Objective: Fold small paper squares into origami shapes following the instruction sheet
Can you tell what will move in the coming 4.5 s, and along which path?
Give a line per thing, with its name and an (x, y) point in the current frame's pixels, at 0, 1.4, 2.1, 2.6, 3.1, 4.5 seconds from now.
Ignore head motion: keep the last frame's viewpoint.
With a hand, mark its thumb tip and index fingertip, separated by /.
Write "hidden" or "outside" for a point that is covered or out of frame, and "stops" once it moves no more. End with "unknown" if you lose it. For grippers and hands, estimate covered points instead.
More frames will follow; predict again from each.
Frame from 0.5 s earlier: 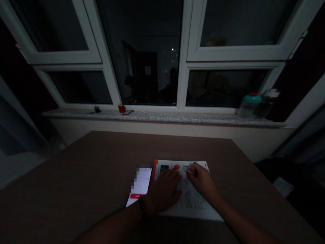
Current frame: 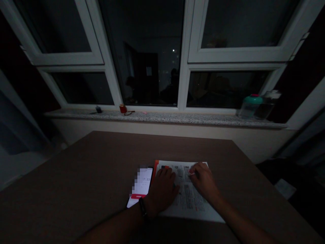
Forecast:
small printed paper square: (175, 182) (182, 180) (182, 178) (183, 175) stops
left hand: (177, 186)/(176, 177) (178, 188)/(178, 180) (181, 190)/(181, 182) (184, 194)/(181, 180) (177, 188)/(181, 166) (177, 189)/(182, 168)
right hand: (194, 174)/(191, 173) (188, 177)/(186, 178) (186, 180)/(184, 179) (185, 180)/(182, 169) (187, 180)/(182, 167) (191, 173)/(191, 162)

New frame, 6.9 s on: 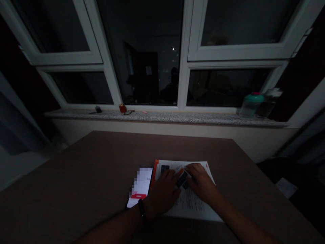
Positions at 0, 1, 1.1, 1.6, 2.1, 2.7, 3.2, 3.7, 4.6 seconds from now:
left hand: (178, 190)/(184, 171) (175, 188)/(182, 176) (175, 188)/(182, 176) (174, 187)/(182, 176) (177, 191)/(182, 177) (176, 189)/(181, 176) (178, 188)/(184, 183) (178, 190)/(184, 186) (178, 193)/(184, 187)
right hand: (188, 177)/(183, 170) (186, 180)/(177, 173) (187, 180)/(177, 173) (187, 182)/(177, 174) (186, 182)/(177, 174) (185, 184)/(176, 175) (184, 179)/(176, 171) (185, 181)/(178, 170) (184, 184)/(179, 172)

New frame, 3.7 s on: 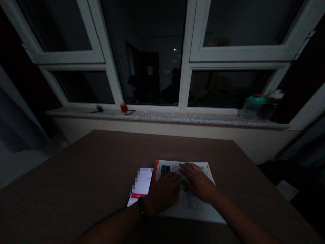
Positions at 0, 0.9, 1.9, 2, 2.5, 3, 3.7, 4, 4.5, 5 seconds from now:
right hand: (185, 182)/(178, 170) (184, 185)/(179, 172) (185, 186)/(179, 172) (184, 186)/(179, 173) (184, 186)/(179, 172) (186, 184)/(179, 177) (186, 181)/(180, 172) (186, 181)/(179, 174) (187, 182)/(179, 174) (187, 181)/(180, 168)

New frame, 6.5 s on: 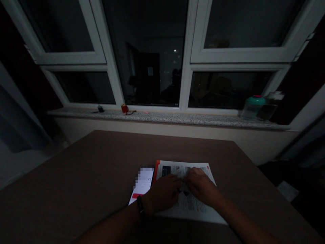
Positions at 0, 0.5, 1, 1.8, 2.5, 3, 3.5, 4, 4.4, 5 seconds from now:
right hand: (190, 183)/(184, 183) (186, 182)/(182, 178) (188, 190)/(182, 180) (187, 187)/(181, 182) (189, 183)/(182, 171) (192, 177)/(187, 171) (189, 178)/(188, 178) (188, 177)/(188, 179) (185, 181)/(185, 180) (186, 188)/(186, 187)

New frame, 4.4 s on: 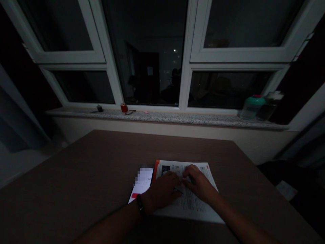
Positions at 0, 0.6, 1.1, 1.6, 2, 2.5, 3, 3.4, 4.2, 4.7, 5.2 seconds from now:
small printed paper square: (180, 186) (180, 185) (180, 185) (180, 184) (180, 185) (181, 184) (181, 184) (181, 184) (181, 184) (181, 182) (172, 177)
left hand: (180, 195)/(184, 187) (180, 195)/(183, 188) (180, 196)/(183, 188) (180, 196)/(182, 188) (181, 195)/(182, 190) (180, 195)/(182, 190) (180, 195)/(182, 190) (179, 194)/(178, 192) (179, 195)/(179, 192) (179, 192)/(180, 192) (179, 194)/(182, 193)
right hand: (185, 180)/(185, 179) (185, 187)/(186, 186) (185, 181)/(187, 181) (186, 180)/(187, 180) (184, 186)/(185, 185) (186, 181)/(187, 181) (185, 184)/(187, 183) (186, 179)/(187, 179) (187, 177)/(189, 178) (187, 180)/(189, 180) (192, 173)/(195, 175)

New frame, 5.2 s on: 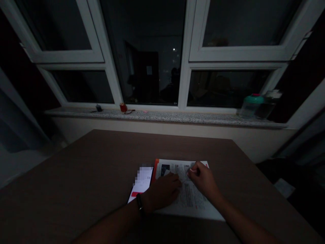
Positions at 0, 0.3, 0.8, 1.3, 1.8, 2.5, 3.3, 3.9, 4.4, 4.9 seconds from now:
small printed paper square: (172, 176) (171, 175) (174, 175) (174, 175) (176, 173) (175, 173) (178, 178) (177, 182) (178, 186) (182, 186)
left hand: (179, 192)/(181, 191) (179, 193)/(184, 188) (175, 189)/(185, 189) (177, 191)/(184, 193) (178, 199)/(185, 197) (181, 194)/(185, 184) (173, 188)/(181, 188) (178, 191)/(186, 182) (175, 190)/(184, 178) (179, 193)/(186, 182)
right hand: (191, 172)/(194, 173) (190, 171)/(193, 174) (190, 173)/(193, 174) (189, 177)/(191, 177) (188, 180)/(190, 180) (190, 174)/(193, 176) (185, 179)/(188, 180) (188, 173)/(191, 175) (188, 176)/(191, 177) (188, 176)/(192, 178)

